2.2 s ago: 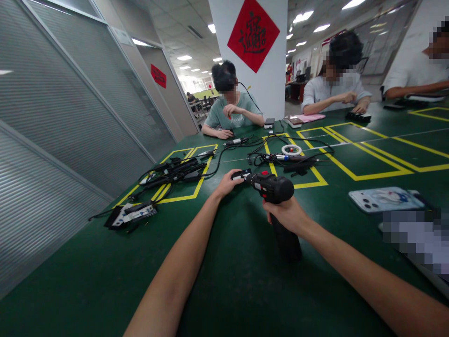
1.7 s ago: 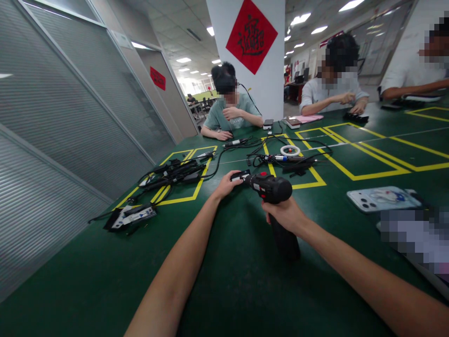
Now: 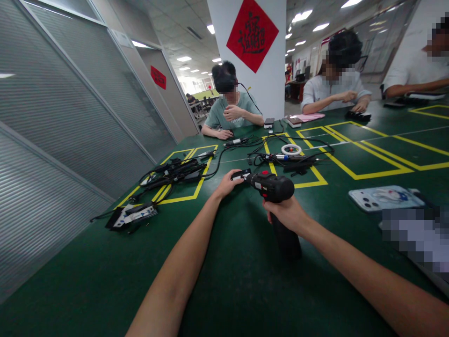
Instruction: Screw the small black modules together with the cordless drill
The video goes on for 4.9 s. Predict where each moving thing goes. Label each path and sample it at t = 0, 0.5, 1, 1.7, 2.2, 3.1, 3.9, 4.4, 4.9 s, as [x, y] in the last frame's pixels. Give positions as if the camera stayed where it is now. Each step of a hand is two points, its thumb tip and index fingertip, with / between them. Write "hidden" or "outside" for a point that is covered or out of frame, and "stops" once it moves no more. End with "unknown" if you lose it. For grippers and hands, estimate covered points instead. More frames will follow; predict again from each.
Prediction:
right hand: [264, 206]/[263, 207] [264, 205]/[263, 205] [264, 206]/[264, 205] [266, 205]/[263, 202] [273, 200]/[268, 197] [271, 204]/[269, 202] [270, 204]/[269, 202] [270, 204]/[269, 202] [269, 207]/[268, 206]

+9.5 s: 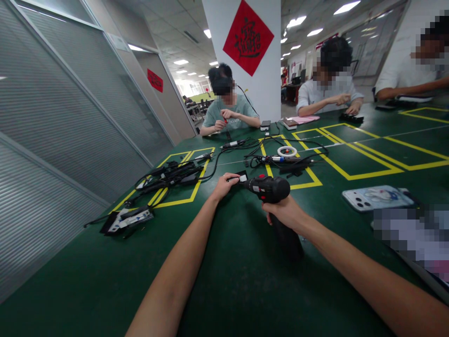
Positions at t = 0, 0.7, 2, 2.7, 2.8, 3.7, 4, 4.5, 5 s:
black cordless drill: [275, 198] [275, 199] [275, 198] [275, 198] [275, 198] [276, 198] [276, 198] [276, 198] [268, 212]

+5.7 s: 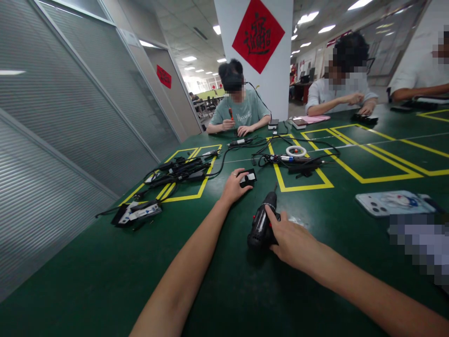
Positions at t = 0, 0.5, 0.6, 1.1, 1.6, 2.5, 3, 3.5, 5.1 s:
black cordless drill: [267, 231] [278, 237] stops
small black module housing: [248, 177] [248, 176] [249, 179] [246, 176] [252, 178] [168, 214] [145, 237] [105, 277] [105, 277]
white metal insert strip: [249, 178] [250, 177] [252, 177] [248, 178] [255, 179] [272, 172] [272, 173] [270, 174] hidden
left hand: [251, 187]/[250, 174] [250, 183]/[250, 172] [253, 184]/[254, 173] [245, 184]/[245, 174] [252, 184]/[254, 177] [187, 211]/[178, 204] unknown
right hand: [274, 246]/[265, 206] [259, 182]/[258, 166] [255, 181]/[255, 164] [265, 174]/[259, 177] [261, 182]/[256, 177] [276, 177]/[271, 172] [276, 178]/[271, 172] [273, 178]/[269, 173] [278, 177]/[276, 170]

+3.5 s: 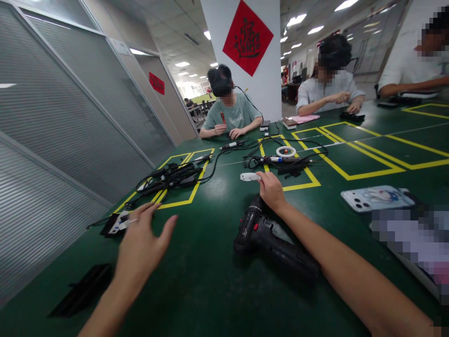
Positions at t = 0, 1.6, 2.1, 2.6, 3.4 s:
small black module housing: [83, 291] [83, 291] [99, 280] [97, 282] [92, 288]
white metal insert strip: [250, 177] hidden [91, 273] [76, 287] [76, 287]
right hand: [260, 180]/[256, 175] [264, 178]/[263, 171] [267, 177]/[262, 168] [251, 183]/[244, 176] [240, 199]/[235, 186]

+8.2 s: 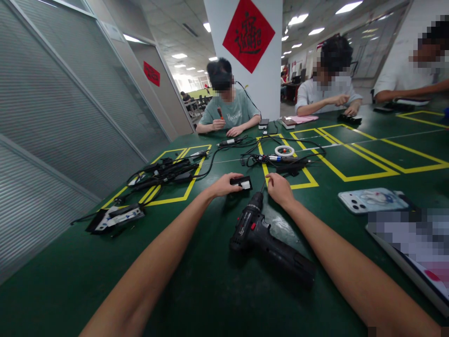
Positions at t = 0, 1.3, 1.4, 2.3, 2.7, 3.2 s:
black cordless drill: [262, 239] [249, 231] [247, 229] [162, 205] [179, 205] [188, 207]
left hand: [241, 189]/[245, 176] [215, 215]/[219, 214] [216, 217]/[221, 215] [185, 212]/[188, 211] [201, 218]/[201, 204] [202, 217]/[212, 205]
right hand: [271, 180]/[266, 178] [260, 250]/[253, 211] [257, 249]/[252, 207] [239, 186]/[241, 167] [238, 189]/[240, 177] [243, 181]/[245, 172]

